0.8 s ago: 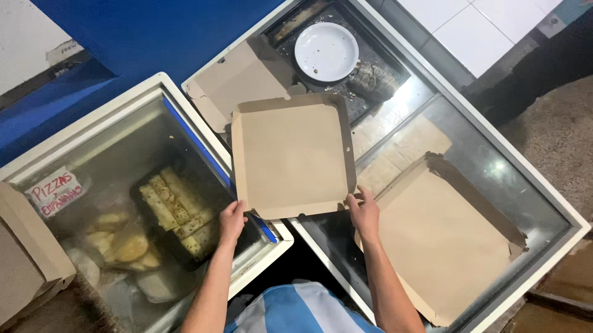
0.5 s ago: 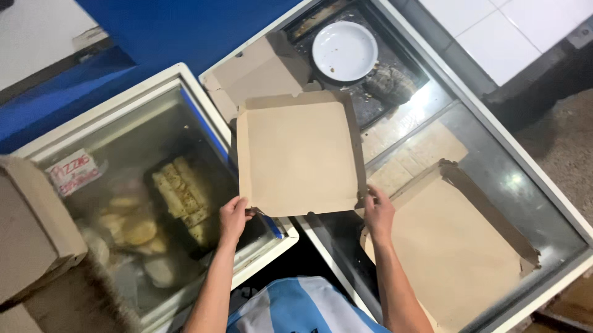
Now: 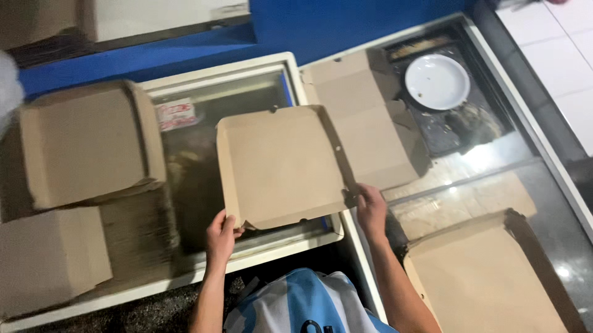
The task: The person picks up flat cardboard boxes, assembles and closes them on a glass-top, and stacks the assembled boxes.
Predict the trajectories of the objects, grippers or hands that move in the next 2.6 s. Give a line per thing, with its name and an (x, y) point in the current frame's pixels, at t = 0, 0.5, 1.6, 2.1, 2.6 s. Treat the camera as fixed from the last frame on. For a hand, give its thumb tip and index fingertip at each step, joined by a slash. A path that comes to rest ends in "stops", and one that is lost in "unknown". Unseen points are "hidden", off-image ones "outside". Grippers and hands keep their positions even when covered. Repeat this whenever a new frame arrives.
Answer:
shallow brown cardboard pizza box tray: (283, 166) (229, 182) (236, 188) stops
left hand: (234, 217)/(230, 210) (204, 251)/(208, 239) (225, 259)/(219, 264) (219, 259)/(219, 256) (216, 256)/(212, 257)
right hand: (359, 195)/(356, 184) (309, 207)/(307, 190) (230, 255)/(231, 254) stops

